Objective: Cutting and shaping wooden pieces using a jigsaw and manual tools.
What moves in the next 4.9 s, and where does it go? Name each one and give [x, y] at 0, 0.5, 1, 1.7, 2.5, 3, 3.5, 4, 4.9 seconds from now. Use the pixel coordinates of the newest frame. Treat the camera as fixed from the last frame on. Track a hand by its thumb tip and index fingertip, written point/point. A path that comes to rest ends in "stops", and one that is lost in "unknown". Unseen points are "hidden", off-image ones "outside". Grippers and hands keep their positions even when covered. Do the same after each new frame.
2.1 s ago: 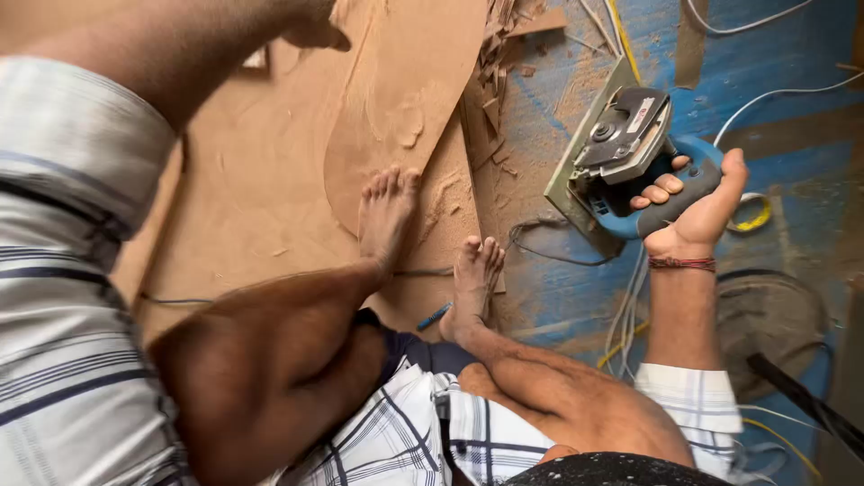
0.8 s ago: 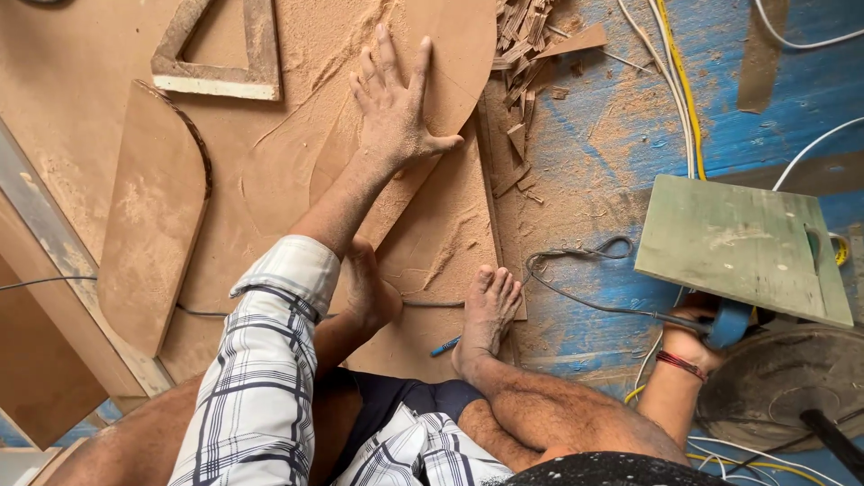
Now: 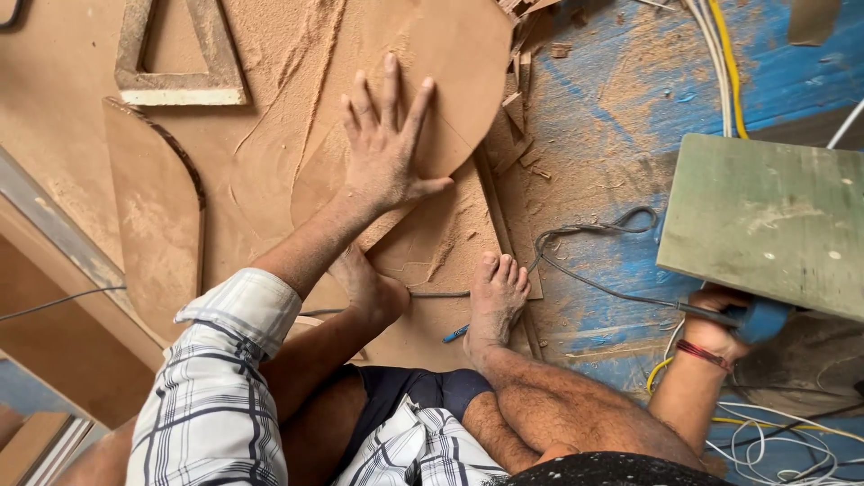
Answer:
blue circular saw with green base plate: [767, 236] [759, 253] [750, 235] [689, 121] [519, 69] [526, 99] [531, 90] [532, 71] [539, 95]
curved MDF board with pointed tip: [408, 119] [424, 125] [446, 120] [399, 115] [356, 88] [359, 117] [364, 116] [369, 118] [360, 118]
left hand: [448, 192]/[422, 83] [430, 85]/[408, 22] [435, 87]/[429, 33] [445, 101]/[408, 42] [463, 188]/[444, 80] [478, 160]/[440, 76] [475, 155]/[442, 76] [481, 153]/[439, 72] [472, 153]/[432, 58]
right hand: [785, 284]/[769, 283] [789, 306]/[776, 303] [796, 290]/[778, 264] [827, 158]/[757, 160] [565, 112]/[539, 106] [591, 146]/[554, 123] [590, 135]/[561, 121] [586, 108]/[559, 109] [614, 138]/[567, 124]

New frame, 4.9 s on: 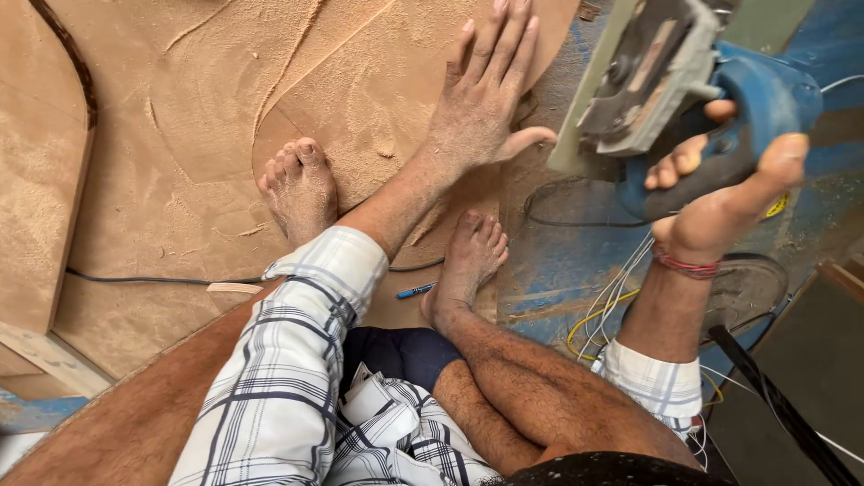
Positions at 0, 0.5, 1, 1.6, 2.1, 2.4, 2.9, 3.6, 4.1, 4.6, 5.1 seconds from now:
blue circular saw with green base plate: [689, 97] [675, 76] [674, 74] [682, 70] [694, 44] [708, 54] [670, 50] [683, 45] [677, 45] [716, 58] [675, 53]
curved MDF board with pointed tip: [412, 81] [406, 65] [400, 71] [399, 84] [399, 71] [399, 62] [398, 53] [395, 59] [396, 74] [394, 72] [397, 61]
left hand: [565, 146]/[525, 27] [554, 162]/[537, 45] [555, 150]/[537, 45] [550, 139]/[538, 47] [556, 106]/[530, 20] [563, 123]/[528, 2] [557, 132]/[542, 0] [565, 117]/outside [565, 96]/[532, 5] [568, 116]/outside [563, 139]/outside
right hand: [795, 158]/[705, 132] [760, 138]/[685, 111] [763, 143]/[685, 121] [788, 121]/[700, 107] [817, 59]/[724, 42] [818, 105]/[722, 77] [766, 97]/[688, 75] [802, 99]/[704, 87] [819, 56]/[720, 48] [850, 118]/[750, 78] [777, 107]/[697, 81]

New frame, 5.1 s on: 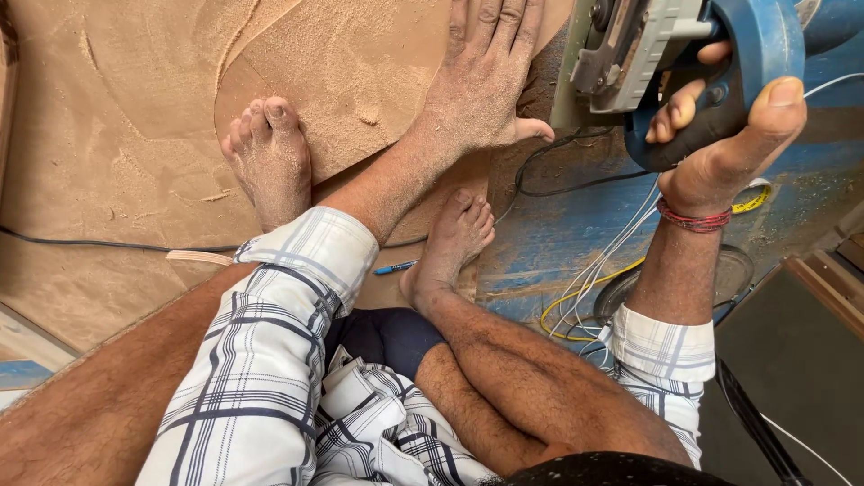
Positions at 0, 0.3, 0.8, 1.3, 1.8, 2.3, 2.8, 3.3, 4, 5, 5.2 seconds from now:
blue circular saw with green base plate: [682, 57] [684, 57] [694, 49] [697, 49] [703, 53] [708, 63] [700, 51] [695, 45] [676, 26] [735, 114] [702, 123]
curved MDF board with pointed tip: [381, 54] [370, 57] [372, 52] [381, 55] [383, 57] [385, 51] [374, 51] [372, 57] [394, 56] [430, 70] [433, 57]
left hand: [557, 142]/outside [559, 120]/outside [560, 111]/outside [561, 100]/outside [567, 110]/outside [569, 123]/outside [562, 115]/outside [559, 108]/outside [567, 80]/outside [553, 96]/outside [536, 74]/outside
right hand: [789, 118]/[700, 87] [807, 107]/[707, 84] [824, 102]/[714, 87] [837, 90]/[728, 78] [843, 84]/[739, 68] [813, 112]/[724, 82] [822, 95]/[722, 75] [823, 84]/[718, 79] [834, 9]/[738, 3] [730, 192]/[721, 176] [661, 174]/[658, 179]

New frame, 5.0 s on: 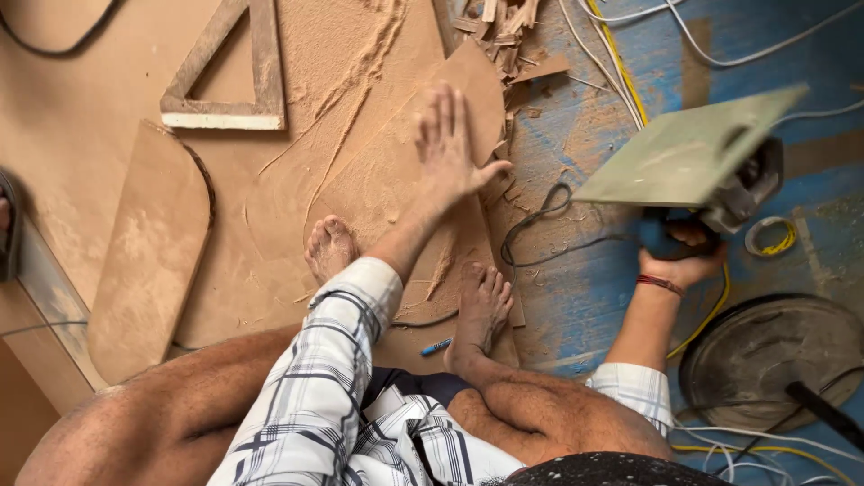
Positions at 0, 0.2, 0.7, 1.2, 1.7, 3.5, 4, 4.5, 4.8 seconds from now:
blue circular saw with green base plate: [702, 165] [696, 182] [674, 193] [685, 179] [696, 139] [572, 130] [564, 137] [610, 146] [609, 166]
curved MDF board with pointed tip: [412, 155] [414, 148] [412, 143] [404, 153] [389, 154] [419, 140] [423, 139] [426, 137] [431, 129]
left hand: [508, 163]/[451, 92] [496, 152]/[445, 70] [486, 162]/[473, 68] [488, 175]/[481, 78] [352, 141]/[351, 91] [515, 180]/[509, 120] unknown
right hand: [730, 235]/[710, 219] [674, 233]/[671, 238] [643, 232]/[635, 235] [652, 215]/[637, 206] [729, 189]/[707, 195] [624, 136]/[589, 145] [625, 137]/[590, 145] [682, 155]/[639, 147] [679, 172]/[632, 170]

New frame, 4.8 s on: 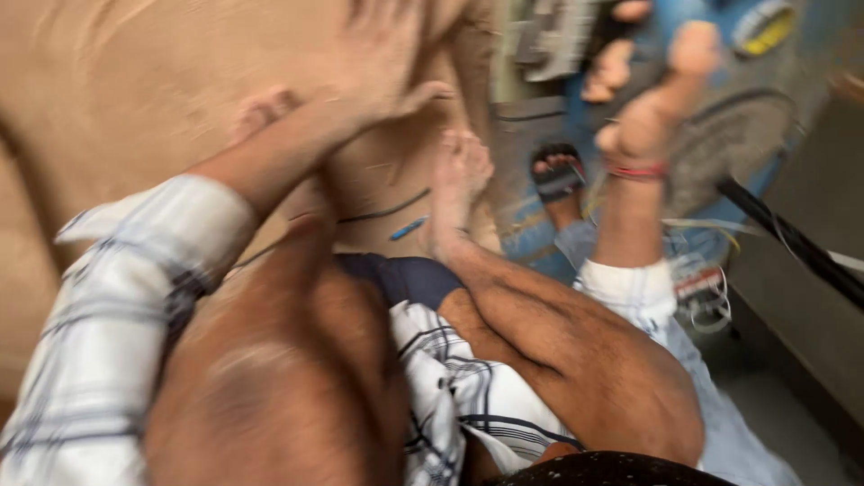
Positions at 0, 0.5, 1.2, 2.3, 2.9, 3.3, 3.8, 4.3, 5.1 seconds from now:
blue circular saw with green base plate: [594, 47] outside [519, 32] [471, 47] [490, 65] [559, 54] [510, 33] [505, 43] [542, 37]
curved MDF board with pointed tip: [317, 47] [291, 58] [249, 76] [229, 105] [236, 130] [278, 129] [249, 106] [236, 113] [202, 111]
right hand: [700, 44]/[625, 46] [704, 452]/[695, 433] [580, 75]/[533, 72] [542, 65]/[507, 88] [578, 60]/[530, 79] [667, 48]/[594, 61] [585, 56]/[531, 59] [590, 44]/[541, 63] [717, 22]/[633, 35]

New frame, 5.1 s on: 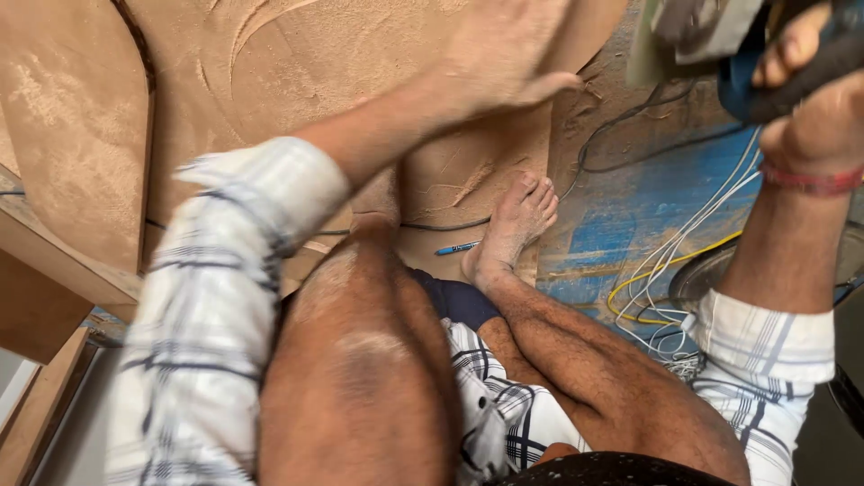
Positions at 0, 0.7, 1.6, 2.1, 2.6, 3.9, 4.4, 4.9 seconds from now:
blue circular saw with green base plate: [743, 47] outside outside outside outside hidden hidden hidden
curved MDF board with pointed tip: [406, 18] [391, 2] [377, 9] [394, 12] [397, 16] [381, 6] [375, 8] [430, 63]
right hand: outside/[840, 71] [862, 4]/[760, 12] outside outside outside unknown

